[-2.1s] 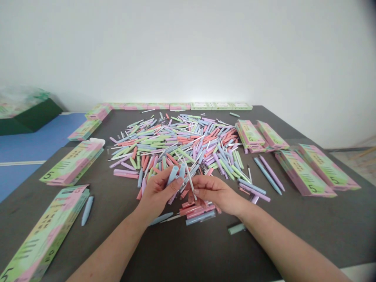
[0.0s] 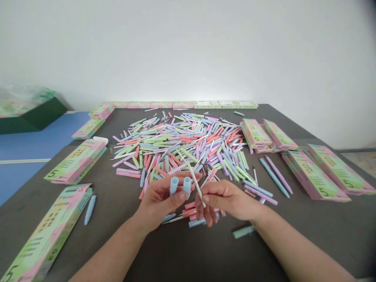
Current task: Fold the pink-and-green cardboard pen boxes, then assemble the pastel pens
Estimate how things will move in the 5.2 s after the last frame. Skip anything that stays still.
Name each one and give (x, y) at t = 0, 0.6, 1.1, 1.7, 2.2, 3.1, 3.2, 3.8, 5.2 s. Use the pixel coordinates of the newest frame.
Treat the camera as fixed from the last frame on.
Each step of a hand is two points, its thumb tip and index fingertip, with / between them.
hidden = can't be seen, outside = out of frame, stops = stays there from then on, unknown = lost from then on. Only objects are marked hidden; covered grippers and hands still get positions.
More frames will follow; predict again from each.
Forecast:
light blue pen rear barrel: (174, 186) (170, 173) (169, 172) (169, 173) (170, 173) (169, 172) (169, 172) (162, 169) (183, 200)
light blue pen tapered front section: (187, 186) (181, 172) (180, 170) (181, 171) (181, 171) (180, 170) (181, 169) (174, 167) (197, 206)
white pen ink refill: (196, 183) (189, 184) (188, 183) (188, 184) (188, 185) (188, 185) (188, 185) (185, 181) (194, 210)
left hand: (187, 195)/(193, 193) (183, 178)/(186, 170) (183, 177)/(187, 170) (183, 178)/(188, 172) (183, 177)/(188, 171) (182, 177)/(187, 171) (182, 177)/(187, 171) (179, 175)/(182, 166) (194, 215)/(203, 219)
right hand: (200, 200)/(198, 215) (220, 172)/(213, 173) (207, 174)/(205, 174) (207, 168)/(205, 169) (203, 169)/(202, 170) (202, 165)/(202, 166) (202, 164)/(201, 164) (196, 178)/(199, 177) (215, 180)/(208, 181)

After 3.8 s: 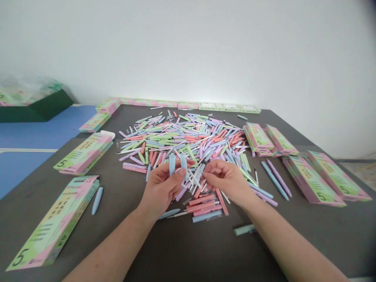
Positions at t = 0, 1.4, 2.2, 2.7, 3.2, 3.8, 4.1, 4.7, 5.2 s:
light blue pen rear barrel: (172, 164) (193, 193) (191, 192) (190, 193) (190, 192) (194, 191) (194, 191) (191, 181) (182, 175)
light blue pen tapered front section: (184, 163) (206, 200) (205, 200) (204, 200) (205, 200) (207, 198) (206, 196) (202, 184) (199, 177)
white pen ink refill: (194, 177) (203, 203) (200, 204) (200, 205) (200, 205) (198, 207) (196, 205) (198, 194) (227, 191)
left hand: (189, 171)/(191, 163) (204, 208)/(211, 213) (199, 209)/(206, 213) (199, 209)/(205, 216) (198, 209)/(205, 215) (203, 206)/(207, 211) (204, 204)/(207, 208) (202, 192)/(206, 196) (197, 182)/(196, 183)
right hand: (202, 176)/(204, 174) (223, 177)/(216, 178) (223, 180)/(217, 182) (223, 179)/(219, 178) (223, 182)/(219, 181) (212, 189)/(211, 189) (209, 192)/(205, 192) (210, 176)/(206, 178) (219, 176)/(214, 185)

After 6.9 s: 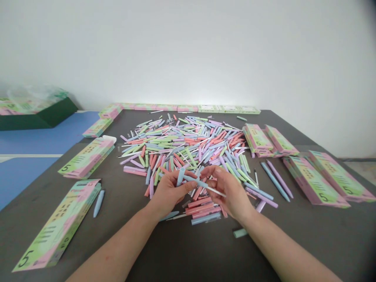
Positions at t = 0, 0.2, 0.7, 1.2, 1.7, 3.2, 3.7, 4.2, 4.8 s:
light blue pen rear barrel: (181, 176) (182, 176) (176, 173) (185, 172) (198, 182) (198, 182) (191, 184) stops
light blue pen tapered front section: (194, 181) (196, 181) (191, 177) (201, 168) (234, 156) (220, 171) (219, 177) stops
white pen ink refill: (211, 189) (209, 189) (208, 186) (208, 188) (219, 166) hidden hidden hidden hidden
left hand: (198, 183)/(196, 180) (199, 183)/(198, 181) (193, 179)/(192, 177) (190, 174)/(196, 176) (199, 183)/(201, 189) (197, 186)/(200, 185) stops
right hand: (214, 169)/(204, 176) (213, 169)/(203, 174) (207, 171)/(202, 183) (206, 175)/(205, 183) (222, 162)/(222, 162) (213, 173)/(211, 174) (211, 183)/(213, 179) (211, 178)/(211, 183) (210, 181)/(212, 179)

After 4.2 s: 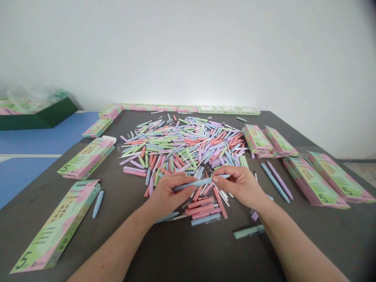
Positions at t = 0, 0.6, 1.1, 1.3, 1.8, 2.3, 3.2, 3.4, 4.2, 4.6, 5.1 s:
right hand: (211, 179)/(211, 183) (210, 181)/(212, 180) (212, 180)/(212, 182) (211, 177)/(218, 190) (212, 184)/(212, 180) (210, 178)/(214, 188) (210, 176)/(215, 190) (211, 180)/(211, 179) (213, 180)/(211, 176) (212, 178)/(212, 182) (211, 182)/(211, 179)

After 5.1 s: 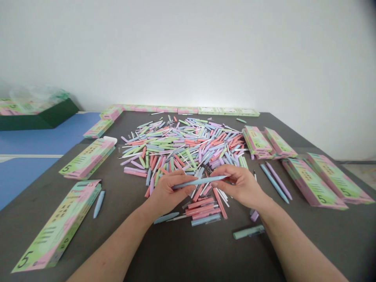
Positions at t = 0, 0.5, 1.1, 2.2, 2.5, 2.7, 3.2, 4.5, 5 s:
light blue pen rear barrel: (189, 183) (191, 185) (188, 183) (188, 184) (188, 184) (189, 184) (189, 182) (187, 179) (188, 175)
light blue pen tapered front section: (217, 178) (217, 181) (213, 178) (213, 180) (213, 180) (212, 182) (210, 179) (208, 177) (208, 175)
left hand: (194, 186)/(199, 181) (194, 187)/(200, 181) (193, 184)/(196, 184) (191, 186)/(194, 187) (192, 186)/(195, 185) (192, 188)/(196, 185) (189, 182)/(192, 185) (186, 177)/(182, 190) (184, 175)/(186, 179)
right hand: (211, 183)/(211, 180) (210, 179)/(216, 191) (216, 181)/(212, 176) (219, 184)/(213, 180) (218, 184)/(213, 185) (216, 182)/(216, 190) (216, 179)/(216, 187) (212, 177)/(221, 187) (212, 174)/(220, 185)

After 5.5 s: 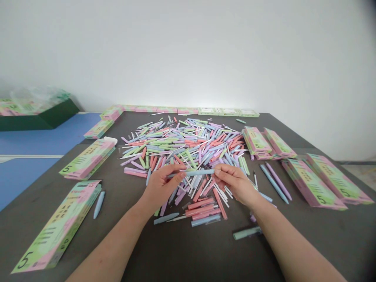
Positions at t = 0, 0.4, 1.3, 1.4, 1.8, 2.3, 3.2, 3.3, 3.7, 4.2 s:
light blue pen rear barrel: (187, 174) (205, 183) (206, 198) (207, 198) (208, 199) (210, 207) (210, 206) stops
light blue pen tapered front section: (210, 172) (227, 179) (212, 176) (212, 176) (212, 177) (210, 174) (212, 174) (212, 174) (216, 170) (216, 171)
left hand: (184, 174)/(187, 172) (195, 183)/(199, 182) (206, 213)/(214, 195) (206, 213)/(215, 196) (207, 215)/(217, 200) (207, 221)/(220, 205) (205, 219)/(216, 206) (206, 219)/(216, 206) (205, 219)/(218, 206) (209, 221)/(217, 198)
right hand: (214, 171)/(217, 179) (225, 173)/(215, 171) (213, 167)/(212, 176) (212, 168)/(211, 176) (213, 168)/(212, 177) (209, 173)/(207, 182) (211, 176)/(207, 184) (211, 176)/(207, 185) (218, 170)/(212, 179) (217, 170)/(212, 179)

